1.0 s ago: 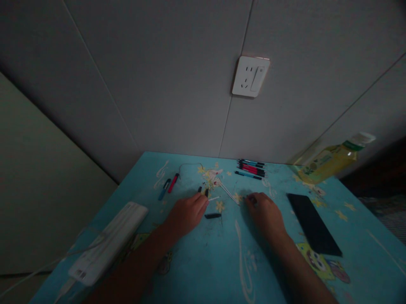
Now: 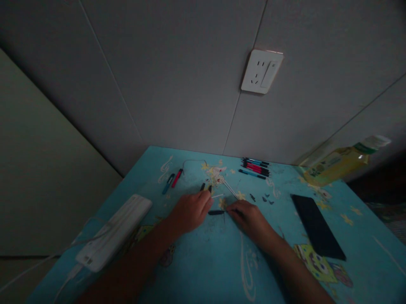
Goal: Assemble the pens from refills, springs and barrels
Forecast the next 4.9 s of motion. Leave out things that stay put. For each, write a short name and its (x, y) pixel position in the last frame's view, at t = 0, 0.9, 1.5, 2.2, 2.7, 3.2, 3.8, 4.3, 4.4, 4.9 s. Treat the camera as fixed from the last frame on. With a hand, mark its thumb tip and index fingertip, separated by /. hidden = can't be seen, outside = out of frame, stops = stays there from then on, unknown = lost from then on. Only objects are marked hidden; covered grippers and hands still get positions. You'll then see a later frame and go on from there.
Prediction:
thin white pen refill: (216, 196) (219, 205) (215, 197) (218, 199) (220, 202) (219, 208) (214, 205) (222, 202) (222, 206) (221, 206)
black pen grip section: (216, 212) (216, 212) (216, 212) (216, 212) (216, 212) (216, 212) (228, 212) (248, 192) (247, 193) (232, 201)
left hand: (211, 202)/(208, 203) (214, 210)/(213, 209) (214, 207)/(214, 203) (214, 209)/(212, 206) (212, 207)/(210, 206) (214, 210)/(213, 209) (221, 213)/(218, 213) (220, 207)/(219, 217) (221, 210)/(220, 219) (221, 211)/(220, 217)
right hand: (231, 212)/(226, 212) (230, 211)/(226, 209) (236, 207)/(230, 207) (235, 209)/(227, 202) (239, 204)/(234, 200) (233, 210)/(229, 201) (225, 218)/(220, 212) (249, 194)/(243, 194) (249, 195)/(244, 194) (235, 204)/(234, 198)

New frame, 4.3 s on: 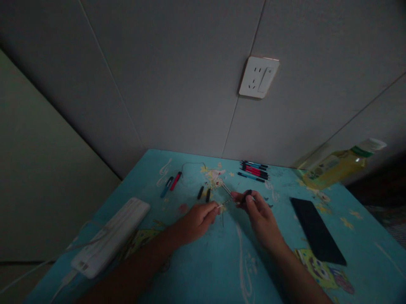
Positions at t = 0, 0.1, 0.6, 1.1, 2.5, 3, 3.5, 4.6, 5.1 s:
white pen barrel with black clip: hidden hidden hidden hidden (200, 186) (194, 183) (198, 186) (201, 191) (211, 197)
thin white pen refill: (221, 205) (221, 209) (220, 210) (219, 211) (226, 195) (219, 203) (218, 205) (231, 201) (226, 203)
black pen grip section: (246, 195) (246, 196) (230, 204) (228, 208) (240, 197) (232, 206) (231, 209) (240, 208) (240, 213)
left hand: (219, 211)/(218, 221) (220, 213)/(219, 223) (220, 214)/(219, 221) (217, 215)/(221, 214) (199, 185)/(194, 176) (190, 182)/(190, 177) (193, 184)/(195, 180) (201, 188)/(201, 188) (209, 194)/(207, 194)
right hand: (248, 198)/(242, 198) (248, 198)/(243, 198) (234, 207)/(233, 201) (231, 212)/(229, 208) (243, 199)/(240, 195) (235, 211)/(231, 204) (234, 214)/(229, 207) (239, 209)/(233, 206) (234, 210)/(229, 211)

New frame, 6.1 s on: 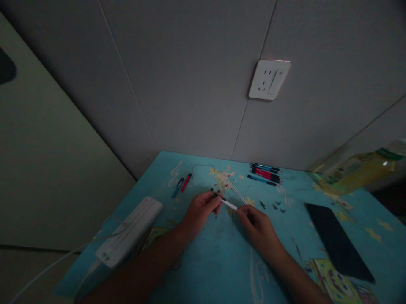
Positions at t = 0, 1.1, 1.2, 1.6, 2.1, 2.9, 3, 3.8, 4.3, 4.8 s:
left hand: (220, 198)/(224, 199) (214, 193)/(218, 199) (216, 193)/(219, 199) (217, 194)/(220, 200) (217, 194)/(220, 197) (217, 196)/(221, 198) (217, 196)/(221, 198) (215, 195)/(216, 186) stops
right hand: (239, 212)/(237, 216) (237, 217)/(233, 224) (236, 218)/(232, 225) (239, 215)/(234, 221) (235, 217)/(232, 226) (235, 217)/(230, 226) (235, 217)/(230, 226) (235, 218)/(229, 219) (235, 219)/(228, 220) (234, 223)/(228, 223)

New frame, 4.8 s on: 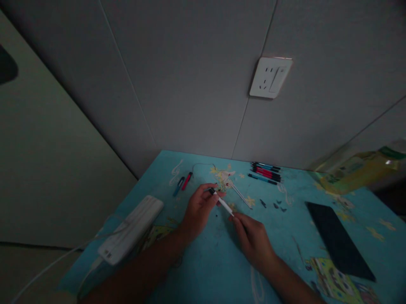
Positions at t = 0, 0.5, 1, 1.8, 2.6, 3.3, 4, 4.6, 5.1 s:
white pen barrel with black clip: (221, 201) (222, 203) (221, 202) (219, 196) (218, 190) (224, 195) (229, 204) (220, 199) (218, 198)
thin white pen refill: hidden hidden hidden (237, 203) (243, 197) (247, 198) (239, 205) (232, 211) (230, 214)
left hand: (217, 196)/(216, 188) (218, 197)/(215, 187) (217, 196)/(213, 188) (220, 201)/(221, 190) (212, 190)/(209, 190) (220, 197)/(221, 196) (224, 201)/(221, 194) (215, 192)/(216, 188) (215, 190)/(220, 189)
right hand: (235, 222)/(228, 222) (234, 220)/(230, 226) (234, 219)/(228, 226) (245, 211)/(244, 217) (251, 207)/(244, 200) (250, 207)/(242, 202) (241, 216)/(233, 208) (236, 217)/(232, 225) (233, 221)/(228, 228)

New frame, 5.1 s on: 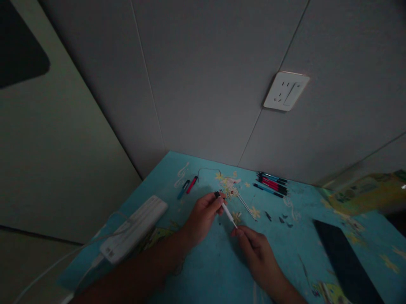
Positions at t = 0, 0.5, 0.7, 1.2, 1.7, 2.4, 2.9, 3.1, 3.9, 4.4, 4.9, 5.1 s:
white pen barrel with black clip: (225, 207) (224, 208) (226, 210) (227, 211) (229, 211) (222, 189) (224, 196) (222, 196) (232, 216) (219, 196) (225, 201) (225, 201)
thin white pen refill: (235, 225) (233, 226) (235, 225) (237, 226) (241, 216) (246, 206) (236, 205) (233, 207) (242, 213) (247, 207) stops
left hand: (222, 199)/(226, 197) (222, 199)/(224, 198) (224, 202)/(226, 202) (225, 205)/(227, 206) (226, 204)/(224, 196) (219, 196)/(222, 203) (225, 203)/(226, 206) (226, 202)/(227, 206) (229, 219)/(235, 215) (222, 202)/(226, 202) (219, 204)/(226, 200) (219, 203)/(225, 199)
right hand: (238, 233)/(232, 240) (235, 233)/(230, 243) (236, 231)/(231, 242) (237, 234)/(233, 244) (243, 228)/(237, 233) (254, 217)/(248, 213) (244, 215)/(240, 214) (242, 216)/(239, 215) (249, 220)/(244, 219) (257, 219)/(248, 213) (257, 220)/(247, 209) (257, 220)/(247, 209)

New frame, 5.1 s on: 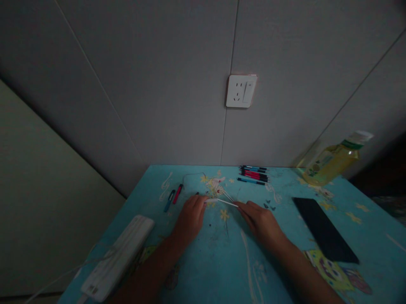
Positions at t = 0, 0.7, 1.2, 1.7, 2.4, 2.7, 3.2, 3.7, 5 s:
white pen barrel with black clip: (211, 201) (217, 210) (218, 213) (213, 210) stops
thin white pen refill: (230, 203) (233, 212) (231, 215) (229, 216) (225, 215) hidden hidden hidden hidden
black pen grip section: hidden hidden hidden (241, 220) (236, 218) (236, 221) (232, 213) (232, 215) (229, 221)
left hand: (205, 205)/(210, 199) (212, 214)/(217, 209) (214, 216)/(217, 212) (213, 209)/(210, 209) (213, 208)/(216, 207) (215, 210)/(217, 210) (214, 209)/(216, 207) (216, 211)/(215, 206) (213, 211)/(213, 205)
right hand: (241, 211)/(232, 203) (240, 214)/(230, 200) (239, 217)/(231, 200) (234, 219)/(230, 222) (228, 219)/(229, 214) (228, 222)/(233, 218) (232, 216)/(231, 206) (231, 216)/(233, 205) (234, 213)/(228, 237)

